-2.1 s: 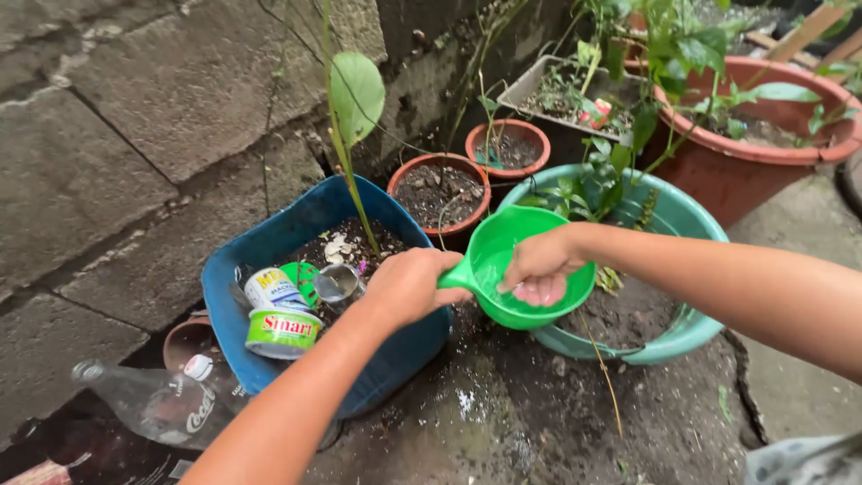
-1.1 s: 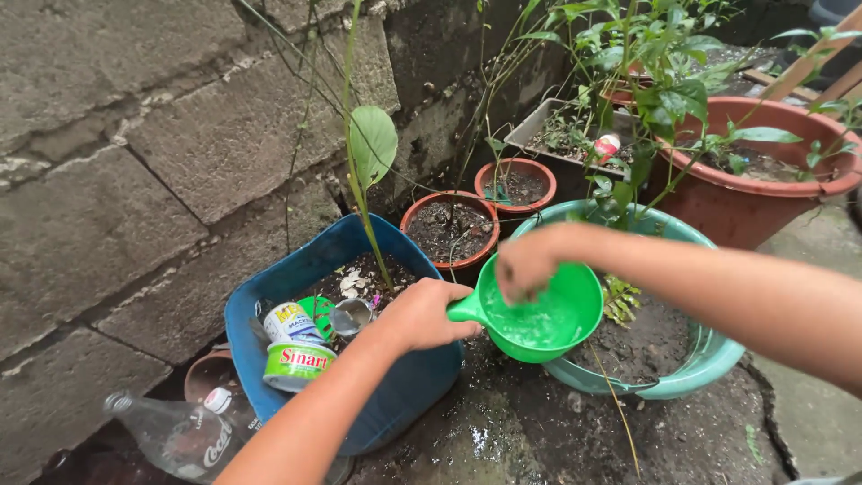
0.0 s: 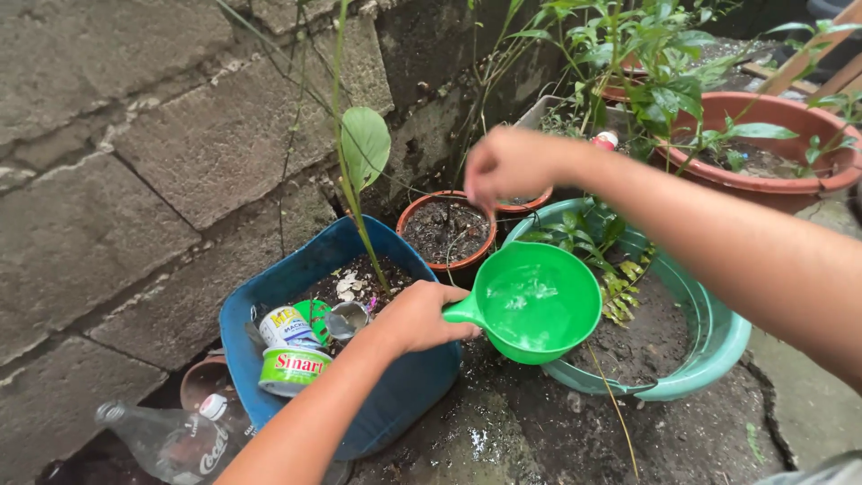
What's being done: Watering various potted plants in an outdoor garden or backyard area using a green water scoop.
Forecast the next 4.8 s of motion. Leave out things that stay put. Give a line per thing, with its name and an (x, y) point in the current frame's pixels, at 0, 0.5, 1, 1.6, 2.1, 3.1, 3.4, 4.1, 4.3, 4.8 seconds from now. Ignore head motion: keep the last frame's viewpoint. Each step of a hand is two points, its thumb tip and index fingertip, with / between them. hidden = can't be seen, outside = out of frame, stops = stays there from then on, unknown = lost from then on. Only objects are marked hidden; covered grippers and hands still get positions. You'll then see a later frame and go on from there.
right hand: (479, 193)/(478, 200) (514, 327)/(535, 330) (459, 114)/(457, 121) (508, 270)/(512, 276) (470, 221)/(477, 239) (520, 330)/(536, 334) (478, 243)/(492, 257) (506, 249)/(508, 254) (513, 319)/(533, 323) (475, 147)/(477, 168)

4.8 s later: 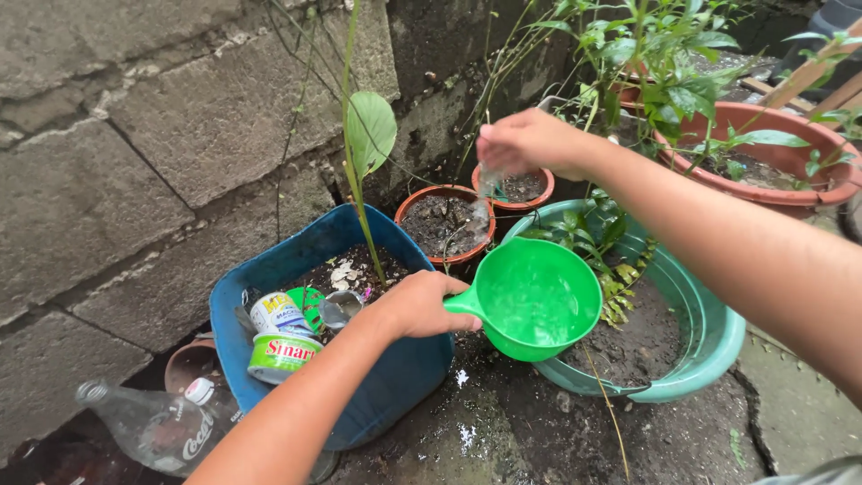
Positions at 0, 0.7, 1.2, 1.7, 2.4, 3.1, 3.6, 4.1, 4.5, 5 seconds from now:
right hand: (485, 139)/(485, 161) (506, 284)/(522, 291) (482, 201)/(479, 216) (475, 120)/(464, 135) (503, 302)/(517, 313) (476, 238)/(479, 250) (505, 303)/(522, 312) (499, 111)/(482, 138) (511, 279)/(516, 290) (481, 210)/(485, 226)

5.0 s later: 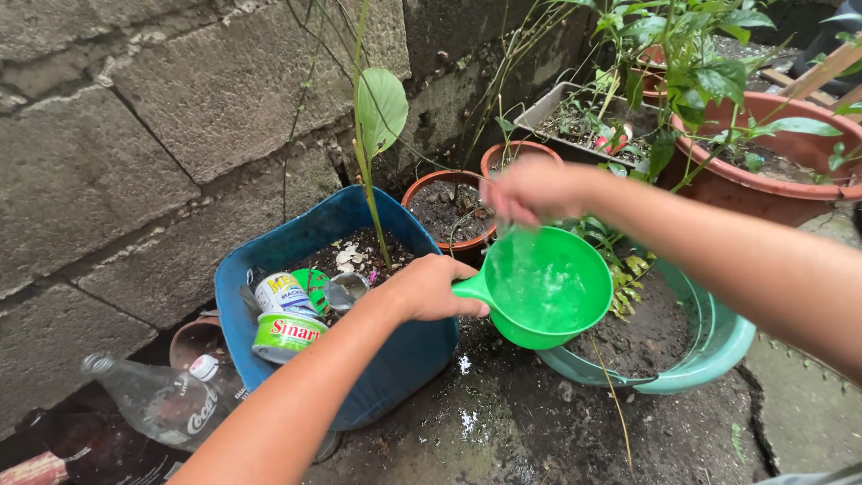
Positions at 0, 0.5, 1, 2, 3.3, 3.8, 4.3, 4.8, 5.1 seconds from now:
green plastic water scoop: (544, 287) (545, 287) (546, 288) (544, 290) (534, 290) (531, 290) (535, 290) (562, 270) (584, 248)
left hand: (482, 315)/(479, 290) (484, 317)/(481, 290) (486, 316)/(481, 291) (484, 319)/(481, 294) (478, 319)/(478, 291) (474, 318)/(478, 289) (476, 320)/(476, 295) (494, 298)/(479, 270) (505, 284)/(473, 247)
right hand: (492, 196)/(495, 213) (492, 105)/(476, 115) (535, 297)/(533, 282) (545, 326)/(524, 300) (513, 297)/(537, 294) (653, 82)/(666, 80) (530, 282)/(533, 277) (543, 218)/(573, 232) outside

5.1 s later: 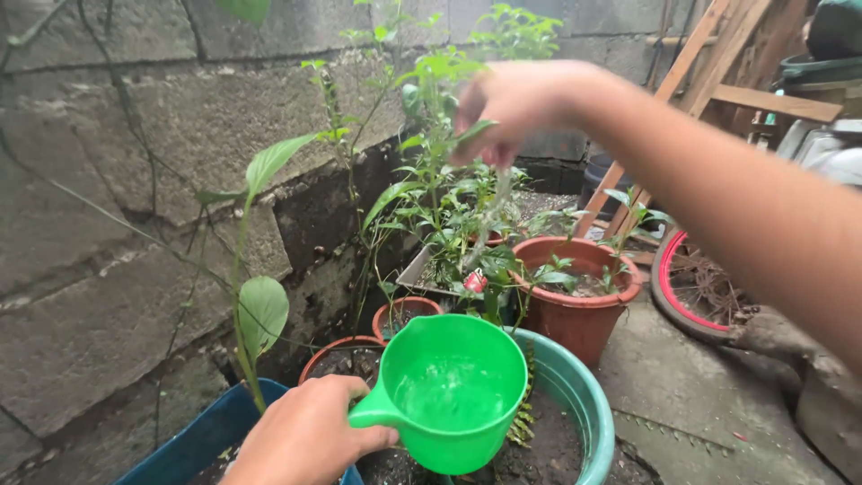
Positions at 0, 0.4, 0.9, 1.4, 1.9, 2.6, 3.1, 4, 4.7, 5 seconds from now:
green plastic water scoop: (450, 392) (420, 340) (353, 268) outside (314, 196) (420, 418) (434, 439) (422, 463) stops
left hand: (394, 444)/(365, 415) (369, 387)/(332, 372) (290, 330)/(266, 321) outside (220, 255)/(191, 265) (381, 476)/(362, 464) outside/(372, 482) outside outside outside
right hand: (462, 160)/(479, 158) (503, 131)/(491, 113) (515, 255)/(529, 249) (437, 57)/(434, 79) (374, 50)/(373, 36) (430, 433)/(436, 426) (432, 472)/(443, 477) (418, 464)/(423, 465) (354, 331)/(350, 335) (366, 342)/(364, 343)

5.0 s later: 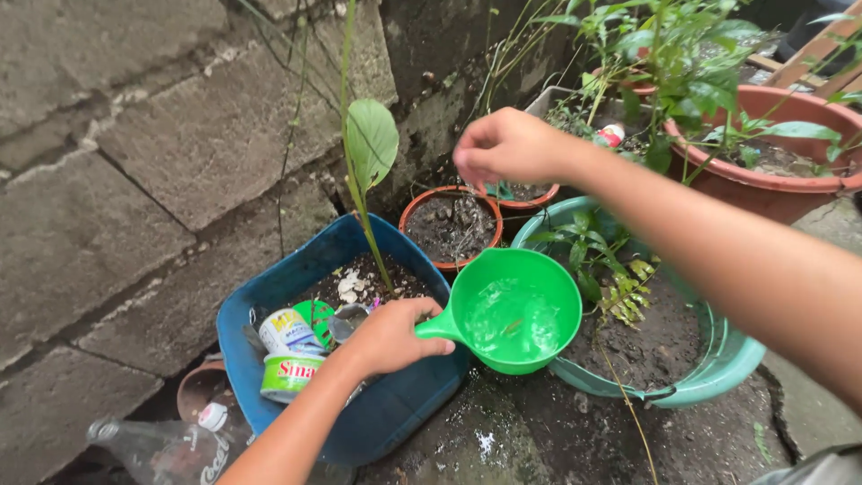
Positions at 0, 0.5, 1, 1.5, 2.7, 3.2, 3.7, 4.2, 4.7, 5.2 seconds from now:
green plastic water scoop: (513, 310) (515, 309) (511, 311) (512, 313) (520, 305) (534, 303) (533, 301) (531, 278) (543, 147) (505, 201)
left hand: (448, 350)/(438, 325) (451, 349)/(441, 322) (448, 350)/(439, 323) (448, 351)/(441, 322) (469, 330)/(445, 309) (481, 331)/(455, 306) (484, 329)/(456, 305) (491, 302)/(459, 296) (504, 178)/(461, 174) (490, 221)/(467, 214)
right hand: (466, 170)/(463, 173) (490, 347)/(494, 343) (462, 152)/(452, 149) (491, 255)/(494, 262) (504, 297)/(506, 303) (510, 203)/(504, 213) (525, 153)/(516, 163) (522, 299)/(527, 295) (524, 153)/(528, 142) (484, 205)/(486, 207)

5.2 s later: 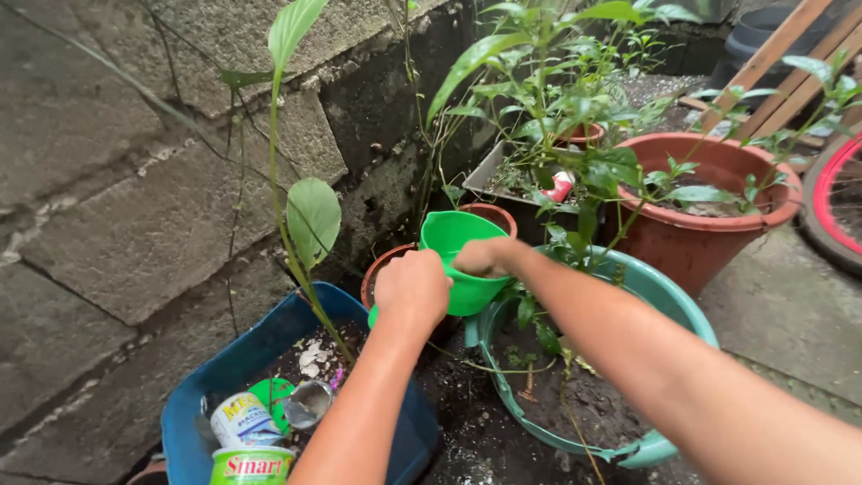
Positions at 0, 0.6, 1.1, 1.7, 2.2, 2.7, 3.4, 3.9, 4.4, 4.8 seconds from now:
green plastic water scoop: (462, 261) (464, 257) (466, 255) (460, 248) (459, 248) (445, 276) (439, 276) stops
left hand: (449, 282)/(426, 276) (449, 271)/(423, 260) (444, 272)/(415, 261) (438, 260)/(418, 237) (436, 265)/(410, 253) (420, 292)/(394, 280) (414, 290)/(397, 279) (405, 291)/(387, 281) (408, 296)/(391, 281) (409, 298)/(390, 286)
right hand: (450, 260)/(453, 261) (484, 162)/(477, 178) (456, 233)/(452, 236) (475, 267)/(484, 265) (471, 155)/(467, 172) (456, 190)/(450, 196) (424, 281)/(428, 286) (467, 172)/(463, 178) (439, 285)/(442, 282) (424, 259)/(427, 268)

